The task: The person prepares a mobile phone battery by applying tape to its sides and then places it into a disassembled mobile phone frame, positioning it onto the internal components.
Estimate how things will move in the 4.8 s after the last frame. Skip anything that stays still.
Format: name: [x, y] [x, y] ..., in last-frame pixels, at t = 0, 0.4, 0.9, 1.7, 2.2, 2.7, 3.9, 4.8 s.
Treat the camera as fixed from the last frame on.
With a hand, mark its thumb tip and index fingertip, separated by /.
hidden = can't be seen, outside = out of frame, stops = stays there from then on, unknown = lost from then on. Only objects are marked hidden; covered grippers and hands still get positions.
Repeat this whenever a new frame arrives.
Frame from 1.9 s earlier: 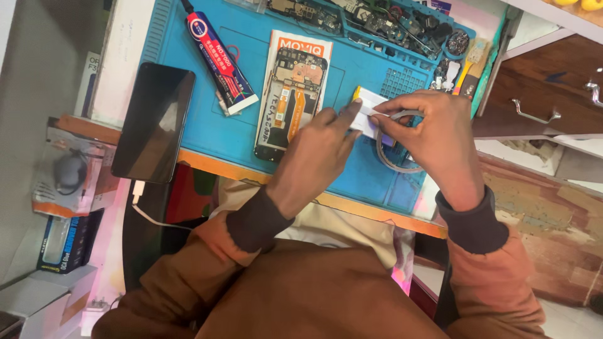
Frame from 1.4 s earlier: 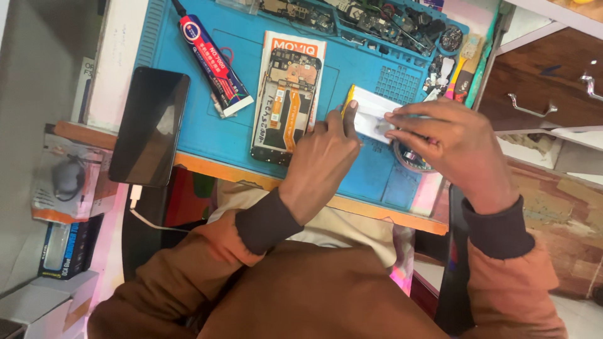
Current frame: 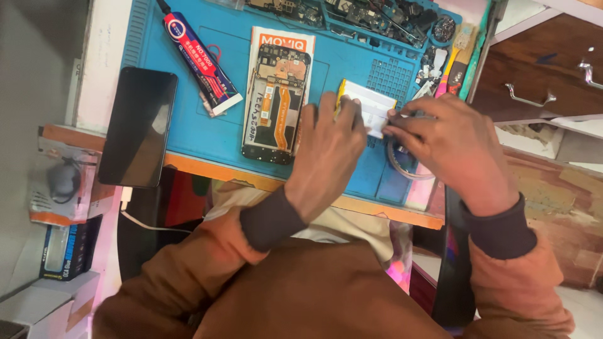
roll of double-sided tape: [411, 153] [414, 150] [413, 152] [404, 163] [407, 164] [387, 157] [378, 155] [397, 160]
left hand: [355, 138]/[350, 126] [385, 114]/[357, 122] [385, 111]/[358, 118] [381, 108]/[358, 115] [371, 130]/[368, 141] [339, 128]/[336, 135] [336, 141]/[336, 113] [322, 149]/[322, 121]
right hand: [394, 132]/[398, 121] [401, 119]/[402, 109] [396, 121]/[402, 111] [387, 139]/[390, 130] [384, 167]/[390, 145] [367, 144]/[369, 127] [361, 124]/[359, 114] [379, 147]/[375, 131]

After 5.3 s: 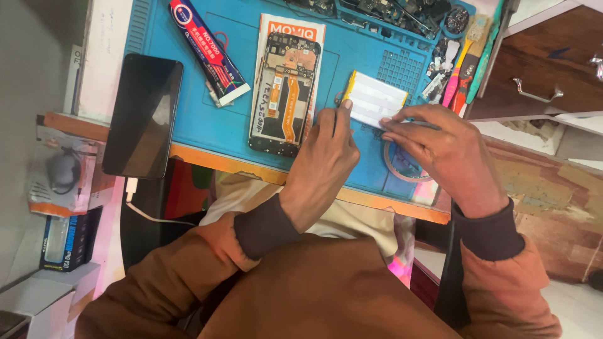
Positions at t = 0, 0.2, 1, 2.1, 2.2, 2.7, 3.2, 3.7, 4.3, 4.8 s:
white phone battery with yellow edges: [375, 100] [377, 100] [380, 105] [389, 102] [388, 101] [386, 97] [384, 97] [377, 101] stops
roll of double-sided tape: [408, 155] [409, 156] [420, 165] [418, 162] [418, 162] [414, 170] [434, 180] [420, 179] [388, 192] [473, 86]
left hand: [331, 146]/[331, 122] [341, 137]/[342, 103] [346, 153]/[364, 109] [396, 123]/[378, 139] [395, 123]/[377, 140] [395, 118]/[375, 133] [397, 118]/[375, 136] [394, 154]/[417, 143] [371, 184]/[381, 162] [348, 145]/[351, 109]
right hand: [394, 141]/[386, 125] [393, 142]/[388, 126] [406, 145]/[403, 131] [408, 133]/[415, 122] [409, 133]/[415, 122] [405, 131]/[412, 126] [436, 152]/[434, 139] [437, 204]/[476, 149] [394, 202]/[387, 224] [473, 126]/[453, 142]

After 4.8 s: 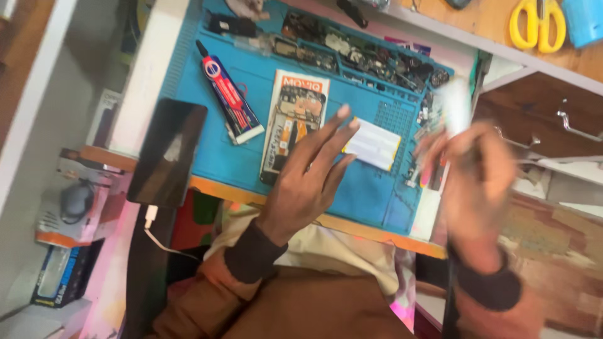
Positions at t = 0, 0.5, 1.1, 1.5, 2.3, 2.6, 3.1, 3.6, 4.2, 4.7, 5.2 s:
white phone battery with yellow edges: [372, 144] [376, 135] [374, 127] [373, 143] [349, 189] [344, 184] [360, 173] [360, 179] [354, 176] [353, 179] [344, 169]
left hand: [351, 158]/[353, 126] [340, 168]/[355, 151] [331, 160]/[345, 143] [348, 144]/[343, 126] [353, 184]/[348, 165] [336, 176]/[333, 161] [358, 185]/[360, 146] [352, 186]/[357, 150] [356, 188]/[353, 153] [356, 190]/[349, 154] [347, 188]/[344, 152]
right hand: [459, 141]/[443, 156] outside [391, 111]/[394, 90] [383, 139]/[383, 126] [370, 176]/[362, 179] [358, 199]/[353, 178] [384, 162]/[401, 155] [381, 166]/[394, 158] [380, 162]/[386, 155] [376, 160]/[383, 156] [389, 159]/[392, 154]

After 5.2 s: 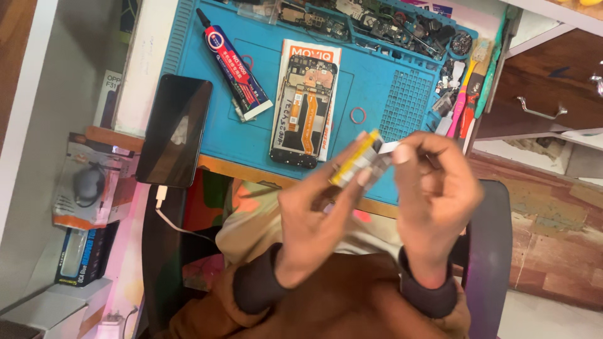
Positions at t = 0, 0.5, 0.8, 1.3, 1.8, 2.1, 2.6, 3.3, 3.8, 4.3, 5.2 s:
white phone battery with yellow edges: [358, 162] [322, 158] [332, 166] [345, 166] [350, 184] [352, 185] [352, 182] [356, 192] [353, 191] [354, 188] [302, 145]
white tape backing strip: [388, 147] [577, 157] hidden hidden hidden hidden hidden hidden hidden hidden hidden
left hand: [361, 181]/[357, 145] [327, 154]/[323, 120] [346, 164]/[342, 106] [354, 176]/[353, 118] [351, 194]/[363, 133] [351, 191]/[366, 135] [356, 185]/[362, 129] [363, 181]/[372, 138] [347, 191]/[366, 136] [365, 191]/[381, 153] [246, 129]/[298, 83]
right hand: [404, 151]/[407, 146] [562, 149]/[573, 135] [524, 123]/[540, 123] [355, 176]/[363, 157] [363, 187]/[365, 172] [363, 186]/[367, 169] [367, 183]/[371, 163] [361, 185]/[374, 175] [365, 192]/[368, 175] [365, 190]/[374, 178] [512, 192]/[510, 184]

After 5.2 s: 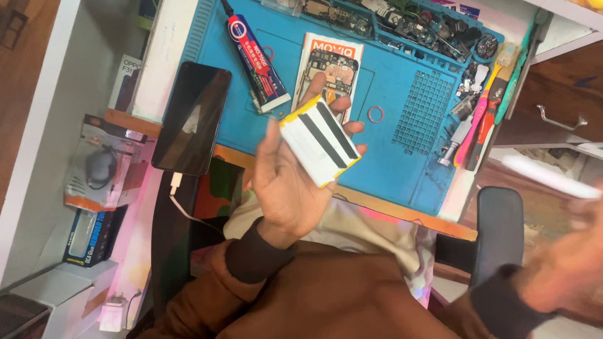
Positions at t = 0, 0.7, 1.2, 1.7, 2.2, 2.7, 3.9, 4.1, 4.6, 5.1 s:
white phone battery with yellow edges: [320, 140] [350, 161] [349, 167] [351, 167] [352, 172] [351, 167] [347, 167] [344, 167] [352, 184] [329, 146]
left hand: [267, 120]/[320, 78] [298, 157]/[360, 94] [328, 204]/[365, 101] [334, 198]/[373, 103] [350, 199]/[377, 112] [337, 200]/[377, 102] [334, 190]/[371, 107] [333, 191]/[367, 106] [341, 213]/[379, 120] [262, 171]/[320, 76]
right hand: [528, 203]/[527, 194] [383, 168]/[393, 156] [358, 187]/[362, 169] [364, 182]/[366, 166] [364, 187]/[365, 170] [363, 183]/[366, 165] [355, 182]/[361, 170] [354, 183]/[361, 168] [357, 187]/[362, 174] [400, 198]/[400, 183]

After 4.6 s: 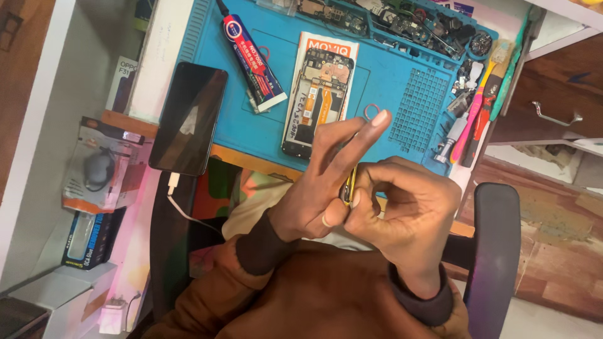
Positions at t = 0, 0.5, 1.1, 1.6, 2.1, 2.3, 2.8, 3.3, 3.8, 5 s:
white phone battery with yellow edges: [350, 186] [326, 148] [308, 143] [304, 153] [329, 165] [322, 192] [364, 184] [411, 150] [370, 149] [391, 133]
disassembled phone frame: [318, 104] [318, 104] [318, 104] [318, 104] [318, 104] [318, 104] [318, 104] [322, 109] [323, 111] [335, 100]
white and orange MOVIQ box: [329, 47] [329, 47] [329, 47] [329, 47] [329, 47] [329, 47] [329, 47] [329, 47] [342, 50] [332, 30]
white tape backing strip: hidden [368, 185] [598, 165] hidden hidden hidden hidden hidden hidden hidden
left hand: [338, 214]/[376, 121] [258, 173]/[317, 77] [244, 121]/[305, 70] [264, 116]/[315, 101] [274, 118]/[350, 103] [271, 133]/[359, 118] [293, 112]/[296, 88] [307, 134]/[312, 121] [315, 112]/[318, 71] [326, 109]/[331, 22]
right hand: [355, 188]/[359, 175] [398, 199]/[397, 184] outside outside/[594, 152] [392, 153]/[359, 160] [343, 196]/[317, 174] [374, 199]/[348, 146] [421, 164]/[407, 125] [386, 160]/[363, 132] [405, 146]/[384, 121]

